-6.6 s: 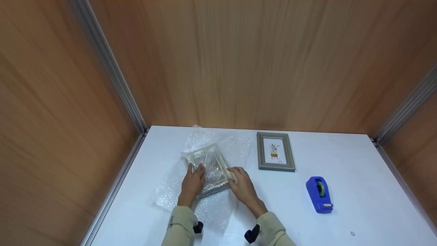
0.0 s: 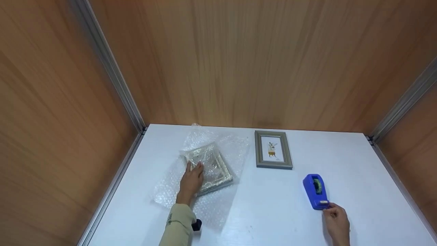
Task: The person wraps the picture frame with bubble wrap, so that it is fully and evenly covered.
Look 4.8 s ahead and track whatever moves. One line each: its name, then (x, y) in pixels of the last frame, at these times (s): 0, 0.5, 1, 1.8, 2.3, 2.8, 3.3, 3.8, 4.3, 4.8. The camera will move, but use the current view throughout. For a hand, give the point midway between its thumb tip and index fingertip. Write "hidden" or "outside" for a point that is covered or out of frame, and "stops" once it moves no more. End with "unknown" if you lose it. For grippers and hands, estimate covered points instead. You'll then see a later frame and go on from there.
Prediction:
strip of clear tape: (326, 206) (324, 207) (304, 187) (254, 170) (234, 169) (220, 169) (212, 169) hidden hidden hidden
right hand: (322, 210) (322, 208) (301, 187) (252, 170) (231, 169) (218, 170) (210, 170) (205, 169) (206, 169) (208, 172)

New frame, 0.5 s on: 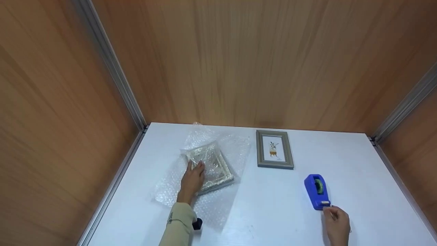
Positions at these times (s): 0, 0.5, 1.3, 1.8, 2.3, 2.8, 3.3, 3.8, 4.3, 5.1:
strip of clear tape: (326, 208) (305, 188) (255, 170) (235, 168) (221, 168) (213, 168) hidden hidden hidden hidden
right hand: (323, 208) (303, 187) (253, 170) (233, 169) (219, 169) (211, 169) (206, 168) (207, 168) (209, 172) (206, 162)

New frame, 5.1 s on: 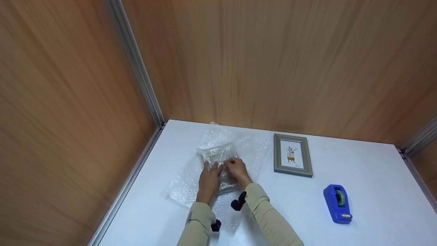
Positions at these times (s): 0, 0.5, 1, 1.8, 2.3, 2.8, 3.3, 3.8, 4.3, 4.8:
right hand: (221, 163) (224, 167) (225, 169) (221, 172) (220, 173) (225, 176) (231, 178) (226, 169) (227, 167) (228, 164)

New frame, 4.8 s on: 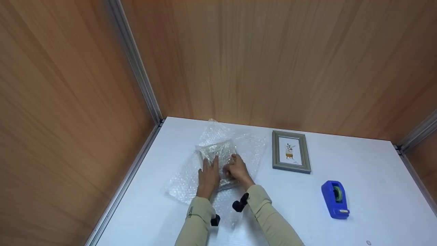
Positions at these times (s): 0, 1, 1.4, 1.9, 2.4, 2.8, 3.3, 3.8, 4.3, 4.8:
right hand: (226, 161) (227, 163) (229, 166) (223, 170) (223, 172) (223, 173) (222, 171) (223, 172) (223, 175) (224, 176)

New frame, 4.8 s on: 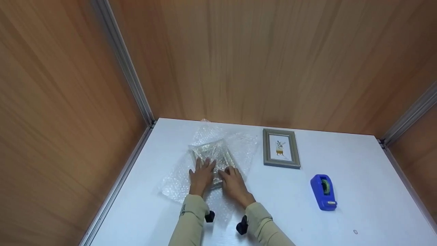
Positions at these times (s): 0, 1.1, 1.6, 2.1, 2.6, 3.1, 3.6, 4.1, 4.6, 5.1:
ornate picture frame in bubble wrap: (214, 163) (214, 164) (214, 164) (214, 164) (214, 164) (213, 163) (221, 164) (230, 170) (241, 172) (252, 177)
left hand: (211, 167) (194, 160) (191, 166) (193, 167) (193, 167) (193, 165) (199, 168) (208, 172) (217, 173) (228, 176)
right hand: (217, 174) (228, 166) (233, 166) (231, 168) (231, 167) (231, 167) (239, 168) (249, 174) (259, 180) (271, 187)

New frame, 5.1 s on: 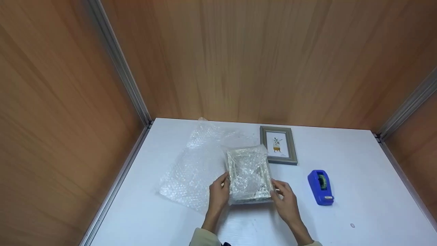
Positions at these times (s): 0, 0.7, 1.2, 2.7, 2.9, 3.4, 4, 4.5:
ornate picture frame in bubble wrap: (249, 174) (264, 181) (273, 185) (284, 197) stops
left hand: (225, 174) (241, 178) (250, 182) (263, 193) stops
right hand: (268, 184) (284, 194) (292, 200) (305, 213) stops

